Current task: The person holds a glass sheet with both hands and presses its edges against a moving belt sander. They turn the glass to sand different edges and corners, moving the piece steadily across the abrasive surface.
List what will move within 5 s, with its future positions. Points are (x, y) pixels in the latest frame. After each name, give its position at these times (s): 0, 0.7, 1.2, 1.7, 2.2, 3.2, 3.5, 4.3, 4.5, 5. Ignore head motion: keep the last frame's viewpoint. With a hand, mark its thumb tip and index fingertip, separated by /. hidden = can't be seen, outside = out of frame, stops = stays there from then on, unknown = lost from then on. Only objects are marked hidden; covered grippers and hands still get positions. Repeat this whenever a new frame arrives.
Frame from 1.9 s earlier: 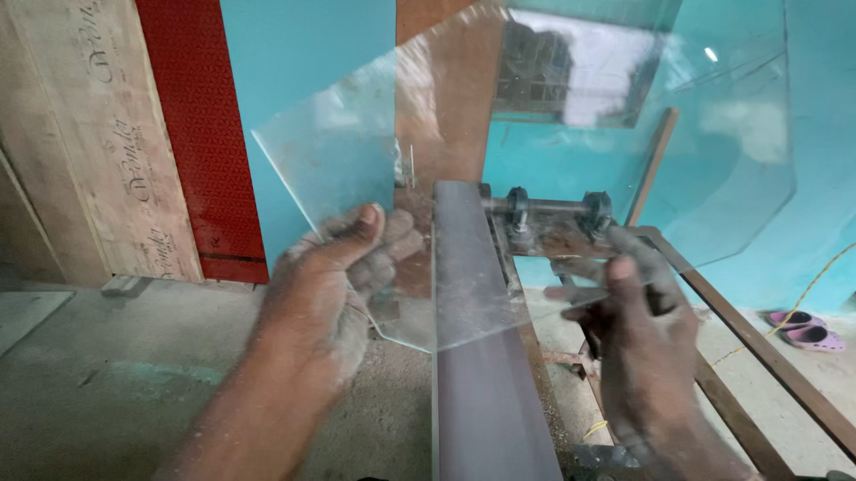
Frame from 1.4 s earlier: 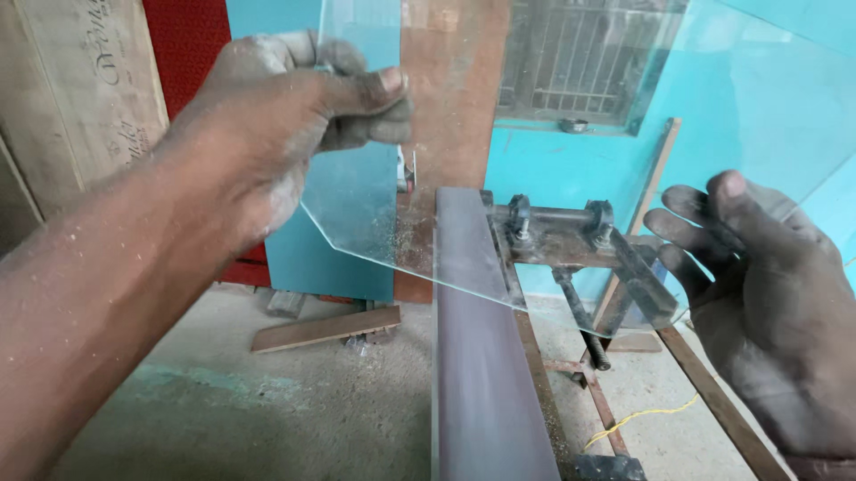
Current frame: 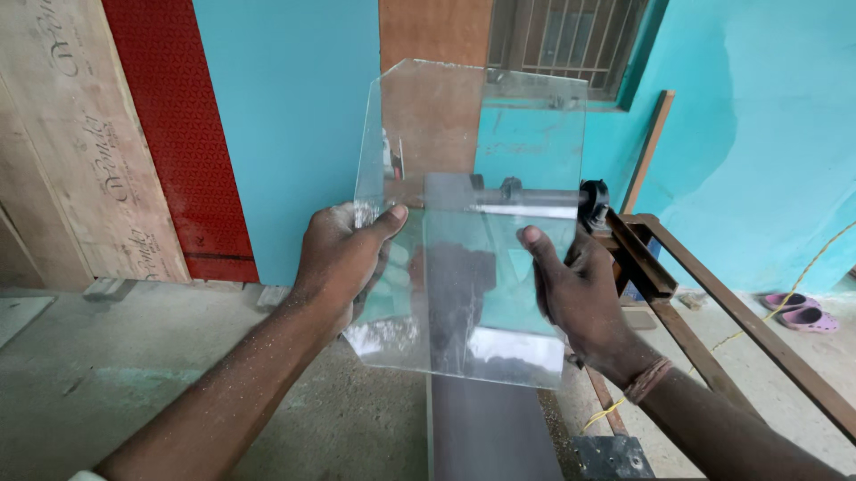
clear glass sheet with two cut corners: (468, 218) (434, 228) (434, 229) (452, 229) (478, 227) (528, 235) (530, 228) (441, 202) (419, 200) (427, 252)
left hand: (405, 209)/(395, 229) (374, 217)/(354, 234) (379, 221)/(360, 238) (396, 223)/(382, 236) (422, 225)/(416, 229) (476, 234)/(457, 248) (474, 230)/(453, 245) (376, 233)/(363, 233) (353, 232)/(334, 250) (373, 240)/(357, 259)
right hand: (527, 232)/(525, 240) (498, 231)/(506, 268) (502, 234)/(501, 264) (521, 236)/(527, 270) (547, 237)/(553, 280) (593, 251)/(599, 285) (596, 247)/(594, 275) (523, 238)/(523, 270) (502, 237)/(507, 279) (493, 252)/(505, 294)

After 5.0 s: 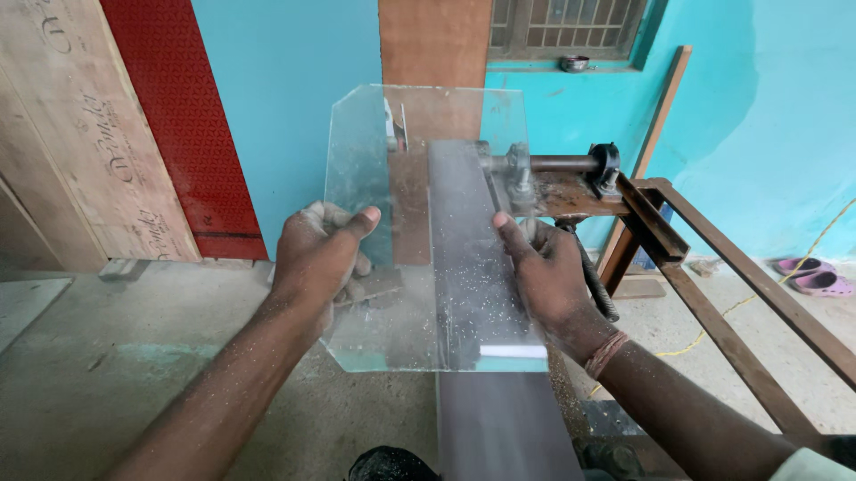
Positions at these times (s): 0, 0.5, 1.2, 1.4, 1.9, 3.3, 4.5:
clear glass sheet with two cut corners: (431, 220) (483, 228) (536, 221) (532, 202) (477, 177) (535, 91) (497, 229)
left hand: (375, 210)/(360, 230) (426, 217)/(409, 237) (480, 214)/(461, 230) (473, 203)/(456, 221) (408, 194)/(389, 195) (435, 223)/(427, 213) (431, 204)/(426, 212)
right hand: (499, 218)/(512, 261) (546, 224)/(569, 267) (601, 226)/(619, 271) (603, 217)/(609, 259) (555, 203)/(559, 249) (414, 198)/(437, 190) (589, 188)/(581, 206)

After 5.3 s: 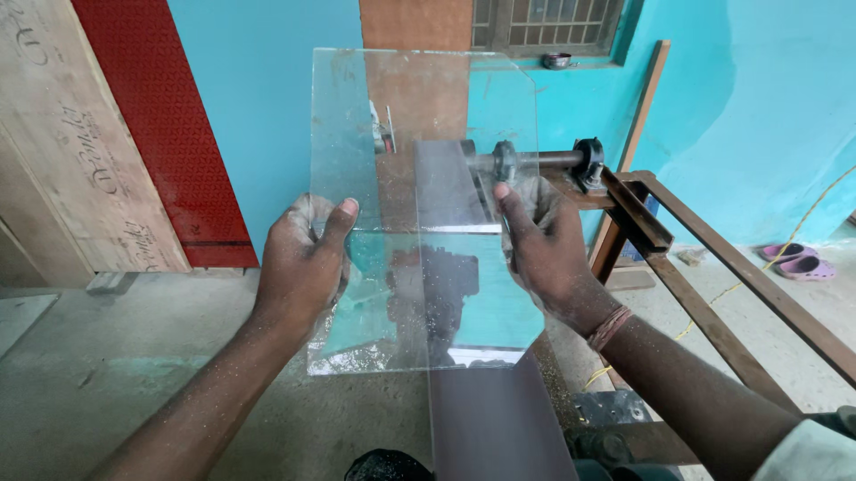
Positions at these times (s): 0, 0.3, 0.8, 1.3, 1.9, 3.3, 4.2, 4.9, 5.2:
clear glass sheet with two cut corners: (425, 208) (423, 211) (435, 215) (460, 216) (498, 219) (515, 199) (509, 241) (415, 266) (407, 225)
left hand: (350, 202)/(349, 218) (349, 204)/(347, 222) (362, 210)/(361, 226) (389, 209)/(385, 228) (431, 214)/(423, 235) (439, 212)/(427, 239) (437, 233)/(434, 255) (343, 250)/(348, 272) (323, 223)/(331, 244)
right hand: (501, 185)/(500, 207) (500, 191)/(495, 211) (510, 191)/(504, 208) (538, 194)/(533, 218) (575, 195)/(574, 228) (596, 182)/(598, 207) (578, 214)/(587, 250) (482, 227)/(488, 262) (484, 199)/(494, 239)

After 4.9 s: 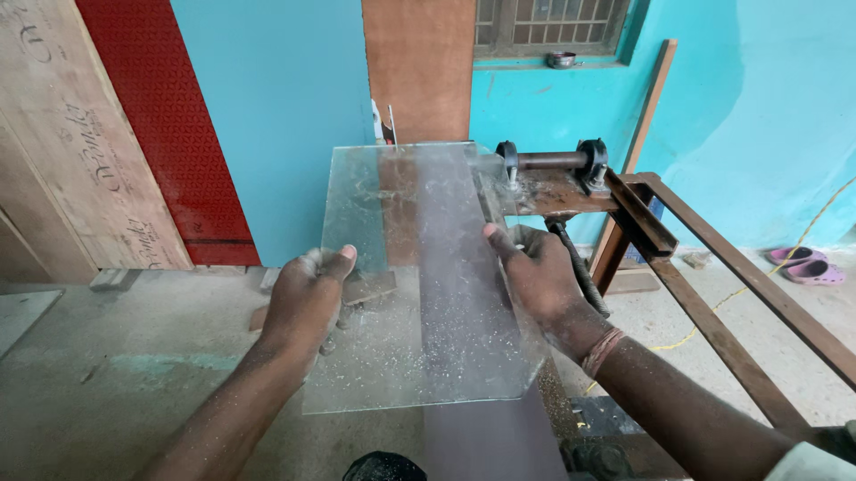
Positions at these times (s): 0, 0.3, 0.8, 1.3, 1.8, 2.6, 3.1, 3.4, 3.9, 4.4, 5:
clear glass sheet with two cut corners: (421, 267) (414, 226) (455, 195) (504, 172) (547, 162) (491, 180) (500, 215) (513, 207) (502, 204) (498, 209) (502, 203)
left hand: (349, 250)/(354, 272) (330, 222)/(337, 244) (364, 210)/(348, 205) (416, 214)/(403, 237) (449, 213)/(436, 247) (408, 132)/(403, 164) (444, 148)/(413, 165) (457, 144)/(424, 171) (437, 150)/(405, 181) (435, 150)/(406, 177) (449, 135)/(415, 155)
right hand: (490, 229)/(495, 265) (492, 201)/(501, 242) (543, 184)/(539, 206) (604, 187)/(597, 207) (643, 180)/(629, 191) (586, 172)/(575, 192) (569, 204)/(569, 251) (580, 194)/(575, 232) (565, 193)/(609, 218) (556, 200)/(549, 228) (552, 216)/(550, 260)

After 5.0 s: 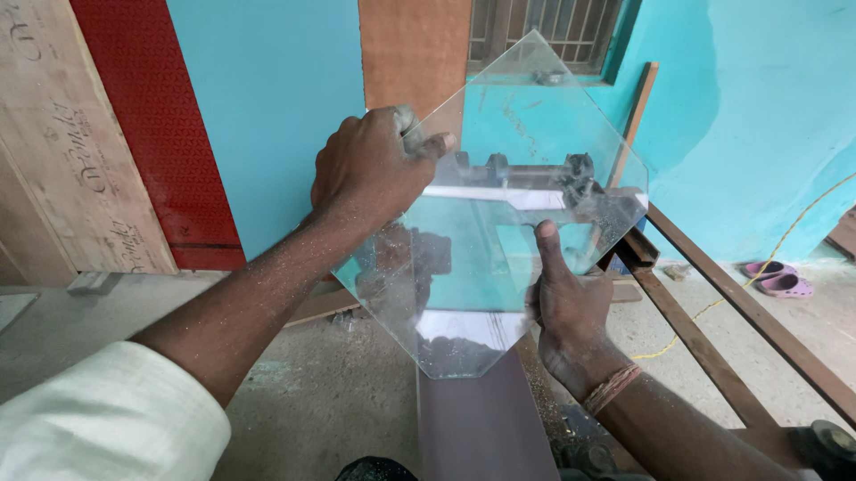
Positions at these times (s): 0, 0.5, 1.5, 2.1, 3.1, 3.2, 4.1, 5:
clear glass sheet with two cut corners: (495, 214) (504, 180) (478, 266) (496, 160) (561, 200) (553, 208) (437, 200) (406, 202)
left hand: (445, 146)/(410, 165) (472, 125)/(433, 126) (432, 197)/(402, 203) (457, 116)/(423, 124) (461, 158)/(472, 184) (439, 166)/(449, 190) (380, 204)/(382, 214) (346, 219)/(356, 230)
right hand: (543, 228)/(540, 270) (561, 219)/(546, 237) (528, 254)/(531, 292) (552, 219)/(567, 241) (650, 121)/(613, 134) (636, 129)/(610, 144) (561, 216)/(542, 226) (543, 260)/(548, 269)

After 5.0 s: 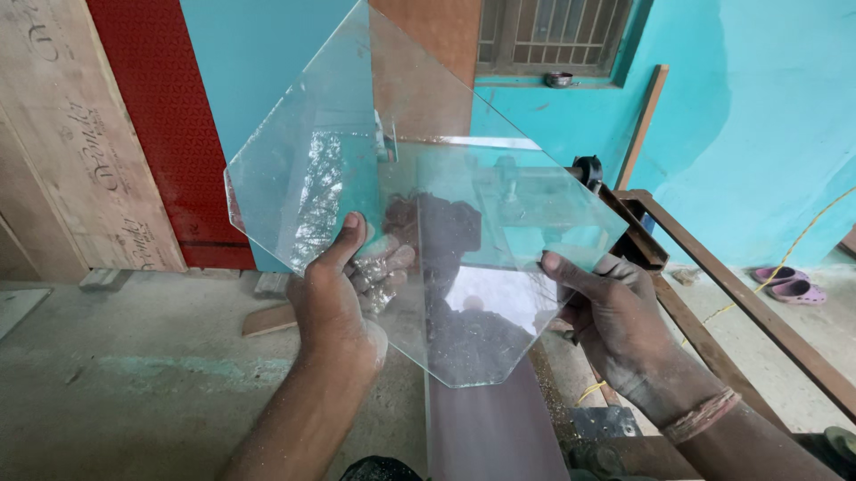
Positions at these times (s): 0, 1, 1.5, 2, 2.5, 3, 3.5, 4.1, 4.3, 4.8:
clear glass sheet with two cut corners: (415, 200) (435, 222) (429, 248) (430, 261) (429, 208) (412, 181) (401, 177) (409, 160) (419, 182) (439, 175)
left hand: (355, 217)/(365, 228) (373, 223)/(375, 230) (383, 233)/(386, 250) (378, 242)/(381, 255) (362, 219)/(363, 224) (354, 215)/(362, 225) (300, 213)/(323, 224) (300, 211)/(334, 220) (322, 224)/(357, 223) (341, 217)/(377, 241)
right hand: (551, 258)/(555, 268) (558, 280)/(565, 284) (547, 289)/(547, 293) (541, 290)/(538, 294) (564, 276)/(559, 265) (574, 265)/(561, 274) (532, 318)/(520, 323) (625, 232)/(584, 249) (598, 229)/(583, 230) (591, 227)/(562, 245)

